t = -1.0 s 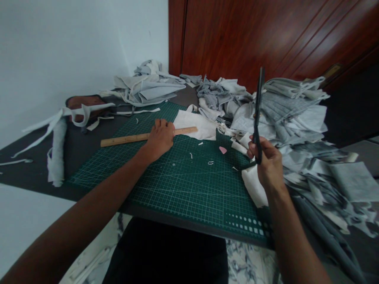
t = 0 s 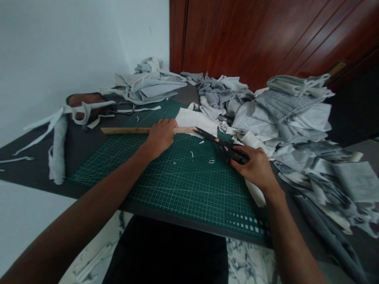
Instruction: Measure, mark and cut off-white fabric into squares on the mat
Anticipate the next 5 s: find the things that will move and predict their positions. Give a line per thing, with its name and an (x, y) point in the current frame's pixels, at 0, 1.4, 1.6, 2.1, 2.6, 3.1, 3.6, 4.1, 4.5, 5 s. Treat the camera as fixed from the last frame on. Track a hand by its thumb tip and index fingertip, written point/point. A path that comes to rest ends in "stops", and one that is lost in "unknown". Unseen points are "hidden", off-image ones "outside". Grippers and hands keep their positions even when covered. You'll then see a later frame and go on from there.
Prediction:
wooden ruler: (150, 130) (151, 130) (153, 126) (154, 122) (153, 122) (155, 121) (162, 116) (165, 117) (164, 110) (168, 96)
black tailor's scissors: (219, 141) (222, 139) (226, 138) (224, 142) (222, 145) (221, 145) (224, 139) (225, 142) (226, 137) (231, 132)
left hand: (173, 132)/(176, 129) (174, 131)/(179, 131) (172, 130)/(179, 129) (167, 127)/(173, 128) (167, 128)/(173, 129) (171, 129)/(179, 125) (189, 147)/(193, 157) (186, 138)/(192, 145) (188, 142)/(192, 150) (186, 141)/(191, 148)
right hand: (232, 159)/(230, 149) (236, 157)/(233, 147) (240, 156)/(238, 147) (241, 159)/(237, 149) (238, 160)/(234, 151) (237, 160)/(233, 151) (239, 157)/(237, 146) (240, 157)/(237, 147) (240, 156)/(238, 145) (243, 153)/(242, 143)

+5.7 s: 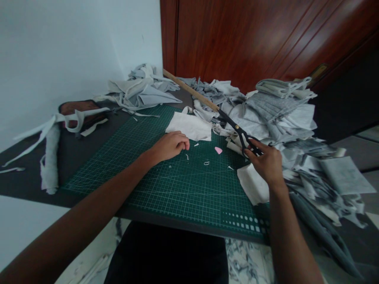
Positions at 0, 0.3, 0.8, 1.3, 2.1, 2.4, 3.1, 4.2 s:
wooden ruler: (192, 92) (198, 100) (195, 109) (194, 108) (197, 112) stops
black tailor's scissors: (238, 129) (238, 131) (231, 136) (230, 136) (249, 122) (244, 125) (222, 134) (221, 132)
left hand: (180, 145)/(186, 152) (181, 144)/(186, 152) (181, 145)/(186, 152) (181, 146)/(187, 153) (181, 145)/(187, 152) (178, 149)/(183, 155) (181, 153)/(179, 158) (190, 147)/(190, 148)
right hand: (245, 148)/(247, 140) (245, 148)/(247, 142) (240, 153)/(243, 145) (241, 154)/(242, 146) (249, 142)/(246, 139) (247, 143)/(235, 148) (215, 160)/(214, 156) (216, 154)/(217, 153)

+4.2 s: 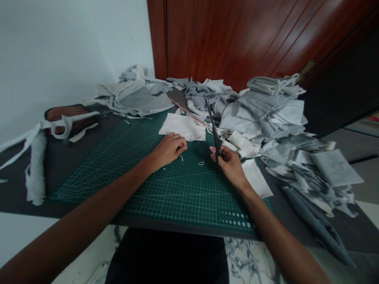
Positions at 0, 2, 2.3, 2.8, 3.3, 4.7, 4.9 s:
black tailor's scissors: (214, 132) (209, 135) (207, 138) (206, 140) (203, 145) stops
off-white fabric rectangle: (183, 127) (161, 141) (170, 149) (180, 165) (184, 161) stops
left hand: (185, 148)/(184, 150) (151, 123)/(153, 112) (164, 131)/(170, 121) (183, 143)/(190, 140) (180, 134)/(185, 134) (182, 138)/(186, 133) (183, 138)/(185, 134)
right hand: (210, 154)/(212, 153) (212, 158)/(216, 157) (212, 160)/(216, 158) (212, 161)/(215, 160) (210, 163)/(213, 161) (211, 159)/(209, 150) (205, 161)/(203, 149)

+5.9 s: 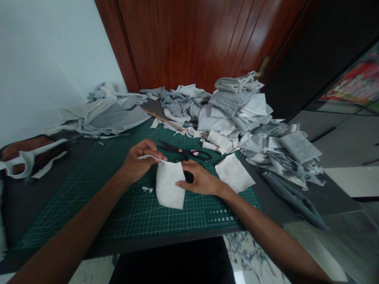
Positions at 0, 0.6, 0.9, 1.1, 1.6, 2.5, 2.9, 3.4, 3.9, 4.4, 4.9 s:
off-white fabric rectangle: (168, 180) (162, 178) (162, 188) (163, 188) (149, 175) (154, 179) (153, 183) (152, 186) (154, 186) (144, 188) (127, 189)
left hand: (160, 160)/(153, 152) (124, 131)/(153, 151) (166, 156)/(167, 163) (170, 164)/(170, 163) (148, 153)/(148, 157) (178, 167)/(186, 156) (175, 163)/(182, 161) (170, 161)/(177, 156) (174, 161)/(179, 157) (148, 160)/(150, 156) (145, 160)/(146, 161)
right hand: (176, 184)/(176, 175) (189, 173)/(188, 176) (191, 187)/(181, 190) (185, 187)/(184, 191) (188, 185)/(177, 186) (200, 160)/(194, 154) (199, 162)/(194, 155) (197, 162)/(192, 151) (197, 163)/(194, 147) (181, 185)/(174, 188) (167, 213)/(148, 205)

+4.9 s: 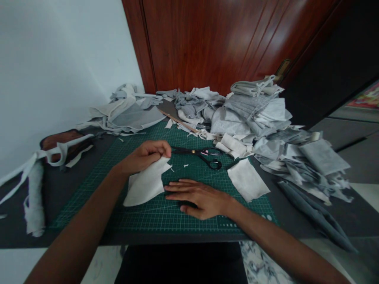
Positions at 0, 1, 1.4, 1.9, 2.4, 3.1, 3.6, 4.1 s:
black tailor's scissors: (195, 152) (195, 152) (195, 152) (195, 152) (195, 153) (194, 148) (191, 138) (189, 137)
off-white fabric rectangle: (146, 183) (162, 187) (162, 200) (163, 202) (173, 191) stops
left hand: (162, 157)/(163, 158) (179, 157)/(183, 156) (183, 166)/(175, 173) (184, 176)/(183, 177) (191, 166)/(193, 168) stops
right hand: (180, 211)/(162, 201) (177, 196)/(182, 196) (184, 187)/(192, 198) (191, 184)/(205, 197) (209, 168)/(214, 161) (208, 155)/(209, 152) (202, 143)/(203, 140) (204, 144)/(204, 140)

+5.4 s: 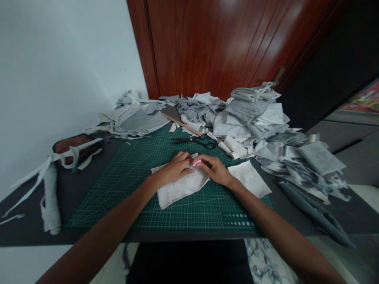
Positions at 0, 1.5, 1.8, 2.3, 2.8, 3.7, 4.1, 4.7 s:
pink tailor's chalk: (198, 163) (194, 170) (193, 170) (192, 172) (191, 174) (193, 170) stops
left hand: (192, 171)/(195, 168) (191, 185)/(199, 159) (190, 186)/(199, 160) (191, 186)/(199, 160) (191, 181)/(199, 159) (192, 181)/(200, 159) (191, 182)/(199, 159) (190, 178)/(198, 161)
right hand: (196, 164)/(193, 164) (191, 172)/(188, 172) (190, 171)/(188, 172) (189, 172)/(186, 173) (189, 174)/(187, 175) (190, 172)/(188, 173) stops

